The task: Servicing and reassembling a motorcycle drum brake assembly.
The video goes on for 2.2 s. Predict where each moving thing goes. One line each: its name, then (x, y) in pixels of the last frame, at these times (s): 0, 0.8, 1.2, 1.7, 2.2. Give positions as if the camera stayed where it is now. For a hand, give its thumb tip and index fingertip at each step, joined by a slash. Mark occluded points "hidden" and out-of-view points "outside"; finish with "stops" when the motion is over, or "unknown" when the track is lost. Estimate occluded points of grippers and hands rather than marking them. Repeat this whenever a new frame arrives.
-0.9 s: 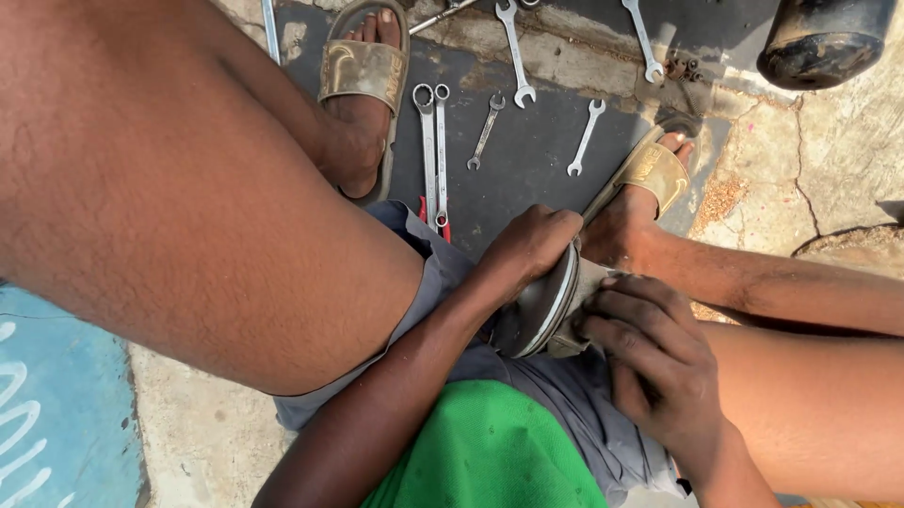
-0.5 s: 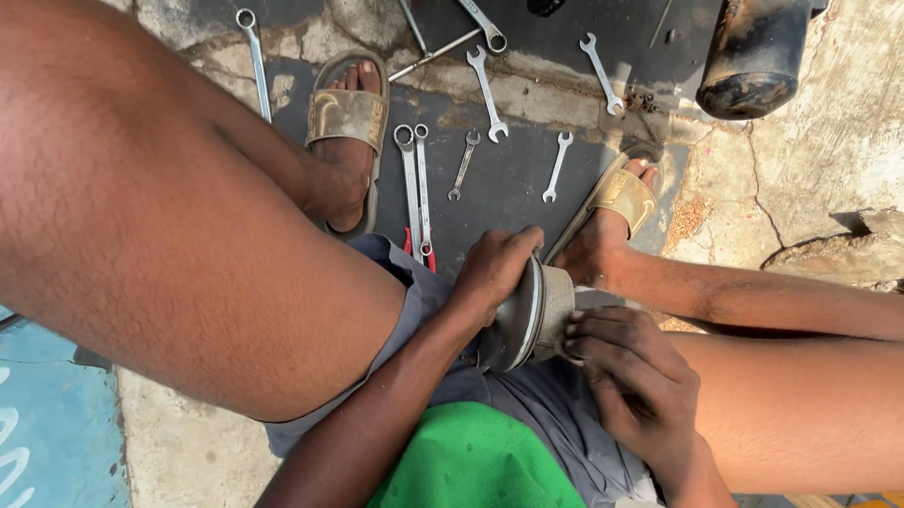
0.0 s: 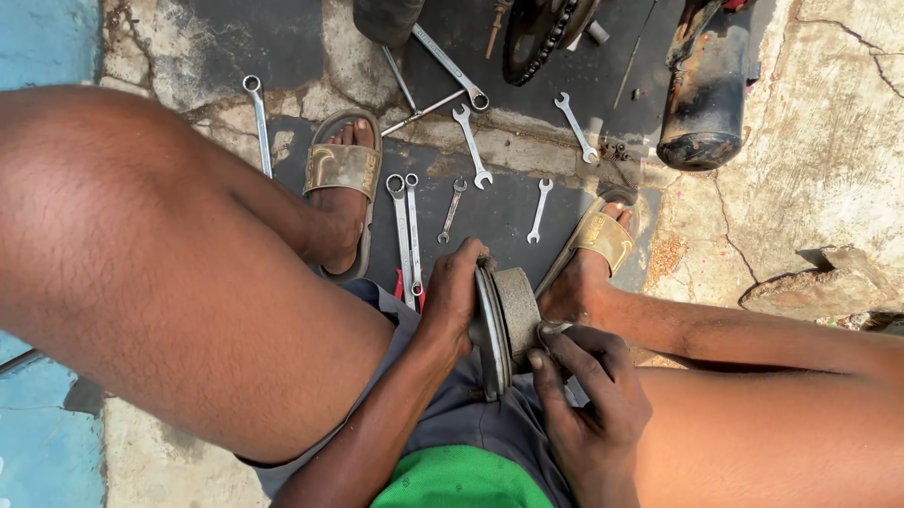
round metal drum brake plate with shoes: (504, 325) (505, 315) (510, 310) (518, 313) (518, 319)
right hand: (537, 354)/(553, 336) (534, 332)/(531, 321) (540, 335)/(542, 326) (555, 309)/(553, 315) (544, 338)/(553, 329)

